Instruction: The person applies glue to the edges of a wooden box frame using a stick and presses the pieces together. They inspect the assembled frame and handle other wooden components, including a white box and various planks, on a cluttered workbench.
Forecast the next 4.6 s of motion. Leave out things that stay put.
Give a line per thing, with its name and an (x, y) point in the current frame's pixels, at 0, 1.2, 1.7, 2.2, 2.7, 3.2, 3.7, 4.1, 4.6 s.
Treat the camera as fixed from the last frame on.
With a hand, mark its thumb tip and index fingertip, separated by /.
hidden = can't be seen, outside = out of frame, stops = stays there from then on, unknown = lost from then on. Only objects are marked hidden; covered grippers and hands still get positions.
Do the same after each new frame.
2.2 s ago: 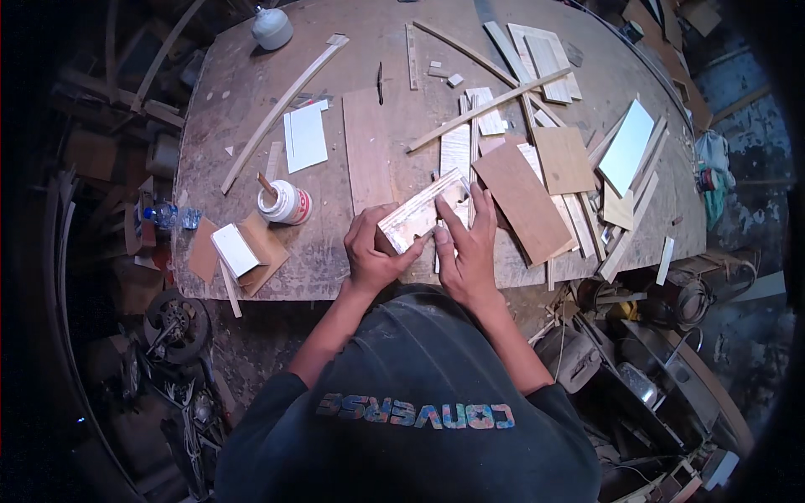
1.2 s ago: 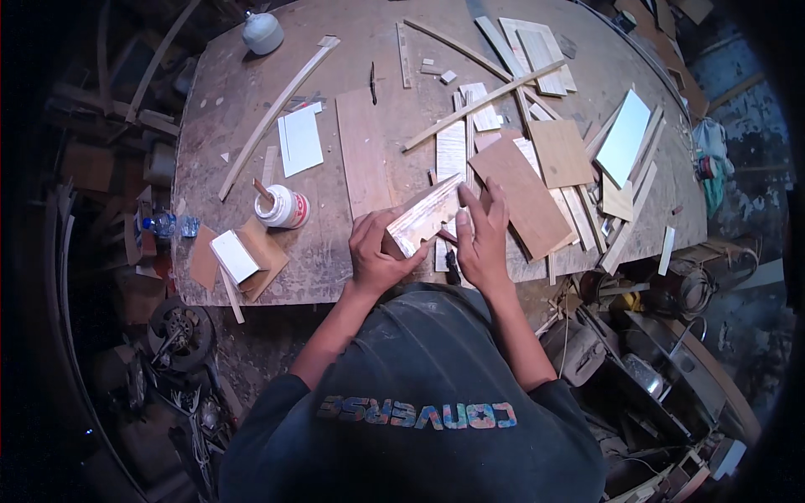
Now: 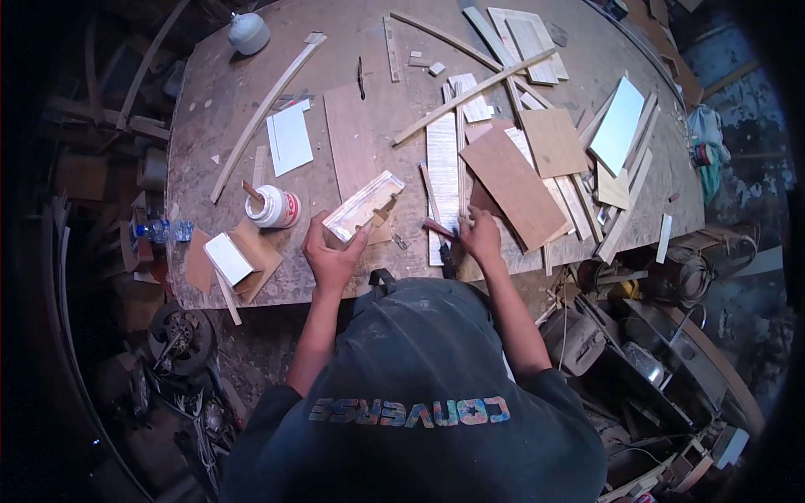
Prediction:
shallow wooden box frame: (365, 209) (364, 211) (383, 217) (391, 215) (392, 216) (389, 214) (415, 188) (498, 99) (554, 92)
short reddish-brown sanding stick: (439, 229) (439, 223) (413, 202) (416, 202) (444, 212) (456, 225) (465, 236) stops
left hand: (364, 228)/(337, 213) (367, 227)/(342, 216) (383, 237)/(359, 215) (390, 237)/(366, 215) (392, 237)/(368, 216) (377, 211)/(362, 203) (380, 158)/(390, 166) (371, 189)/(373, 192) (354, 216)/(355, 219)
right hand: (463, 220)/(469, 208) (447, 228)/(459, 218) (411, 213)/(408, 201) (419, 215)/(416, 200) (440, 210)/(435, 213) (459, 214)/(469, 206) (452, 178)/(443, 179) (522, 113)/(512, 116) (562, 102)/(557, 108)

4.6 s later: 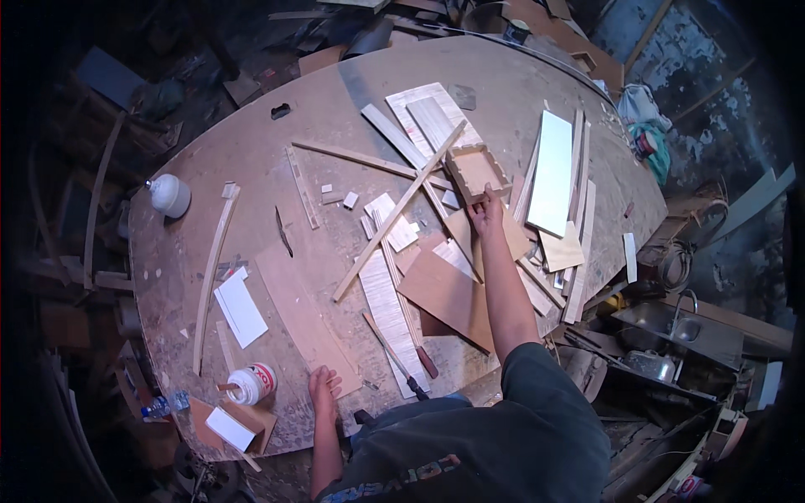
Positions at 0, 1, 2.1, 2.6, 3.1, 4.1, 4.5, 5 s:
shallow wooden box frame: (477, 172) (429, 146) (207, 449) (169, 349) (173, 350) (171, 356) (182, 358) (182, 358)
left hand: (323, 370)/(325, 368) (334, 378)/(329, 377) (217, 469)/(220, 457) (175, 357)/(183, 361) (183, 357)/(189, 360) (201, 364)/(191, 357) (210, 371)/(200, 363) (224, 434)/(227, 427)
right hand: (487, 183)/(485, 188) (446, 160)/(441, 165) (278, 413)/(277, 403) (319, 413)/(321, 401) (351, 405)/(352, 395) (334, 402)/(336, 392) (338, 401)/(342, 390) (277, 426)/(260, 403)

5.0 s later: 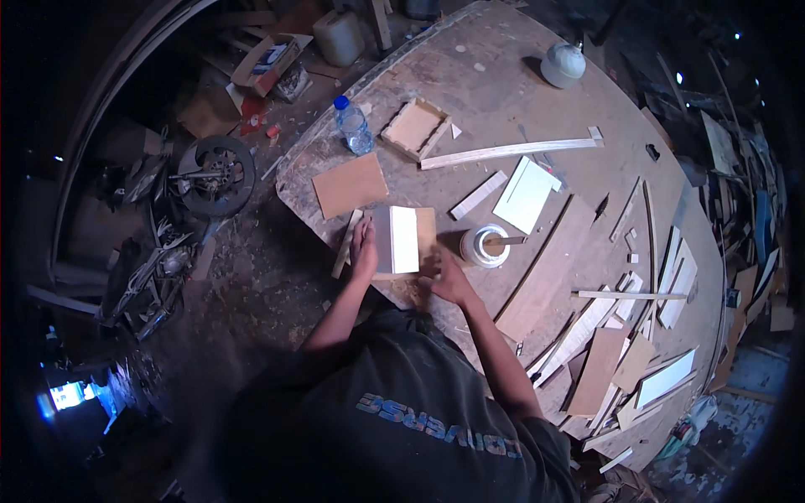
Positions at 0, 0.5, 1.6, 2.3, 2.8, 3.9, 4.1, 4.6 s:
small wooden house with white roof: (400, 240) (399, 239) (515, 313) (553, 309) (563, 303) (542, 317) stops
left hand: (369, 223)/(369, 217) (382, 269)/(374, 246) (421, 328)/(428, 306) (545, 266)/(543, 246) (560, 287)/(561, 240) (542, 313)/(566, 280) stops
right hand: (422, 281)/(433, 249) (413, 270)/(419, 256) (526, 347)/(517, 318) (555, 331)/(554, 319) (548, 323)/(567, 309) (547, 311)/(546, 300) stops

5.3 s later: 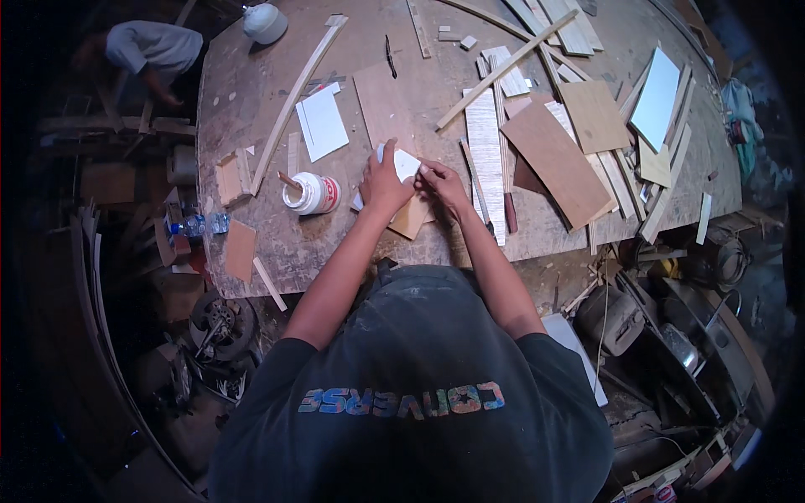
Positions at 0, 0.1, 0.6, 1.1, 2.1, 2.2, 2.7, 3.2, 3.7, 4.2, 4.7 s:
left hand: (407, 179)/(391, 139) (408, 180)/(392, 139) (408, 179)/(392, 139) (409, 181)/(391, 140) (412, 182)/(391, 139) (410, 181)/(390, 139) (407, 181)/(380, 140) (366, 220)/(355, 196) (372, 200)/(369, 191) (375, 197)/(369, 183) (376, 194)/(372, 178)
right hand: (422, 167)/(416, 163) (423, 166)/(418, 164) (418, 173)/(417, 164) (420, 168)/(416, 165) (420, 168)/(418, 161) (418, 172)/(418, 161) (420, 172)/(418, 161) (426, 173)/(428, 163) (435, 171)/(435, 163) (397, 131)/(396, 127) (395, 123)/(398, 131)

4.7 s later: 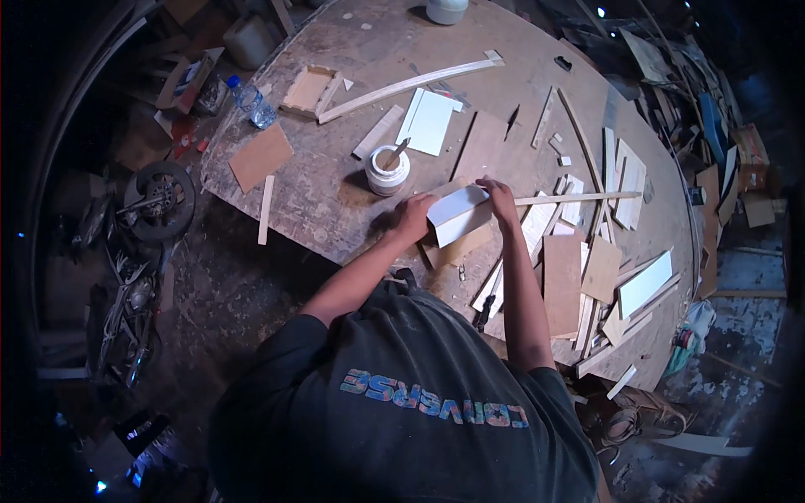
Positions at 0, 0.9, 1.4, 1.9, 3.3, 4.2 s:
left hand: (431, 214)/(438, 200) (415, 223)/(417, 215) (425, 216)/(423, 198) (436, 222)/(422, 219) (425, 195)/(423, 204) (405, 213)/(401, 220)
right hand: (486, 176)/(479, 181) (485, 243)/(474, 245) (488, 244)/(476, 241) (484, 246)/(478, 252) (435, 257)/(428, 254) (486, 284)/(492, 285)

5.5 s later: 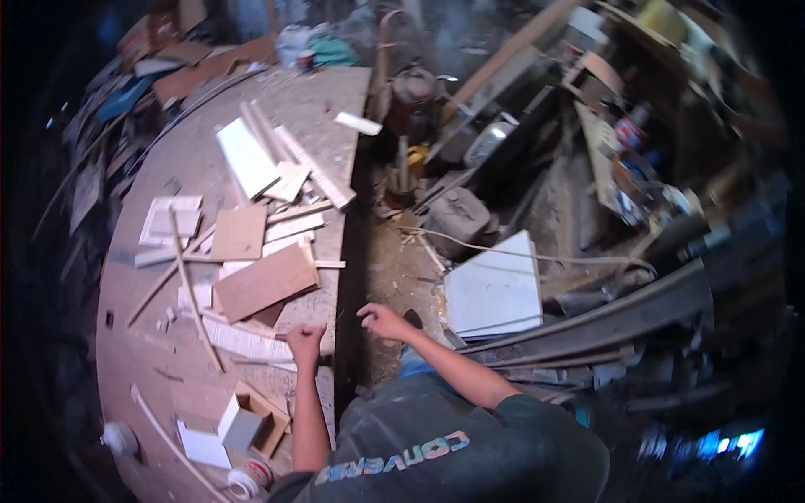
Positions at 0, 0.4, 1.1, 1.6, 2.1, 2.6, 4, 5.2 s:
small pale square panel: (288, 181) (288, 181) (285, 175) (283, 171) (258, 178) (298, 156) (321, 128) (321, 128)
tan square plywood board: (239, 234) (239, 234) (239, 234) (239, 234) (239, 234) (239, 234) (239, 234) (218, 239)
long thin wooden stick: hidden (271, 153) (271, 153) (271, 153) (271, 153) (271, 153) (290, 128) (288, 109)
long narrow wooden strip: hidden (259, 145) (259, 145) (259, 145) (259, 145) (259, 145) (276, 138) (280, 115)
left hand: (324, 326)/(319, 332) (330, 246)/(330, 250) (308, 191)/(282, 189) (294, 184)/(277, 183) (259, 191)/(256, 202) (286, 161)/(286, 175) (306, 176)/(294, 179) (239, 228)/(229, 228)
right hand: (366, 321)/(359, 314) (397, 256)/(389, 250) (350, 189)/(344, 188) (318, 178)/(322, 168) (304, 165)/(305, 163) (324, 139)/(322, 142) (310, 148)/(309, 144) (312, 161)/(302, 151)

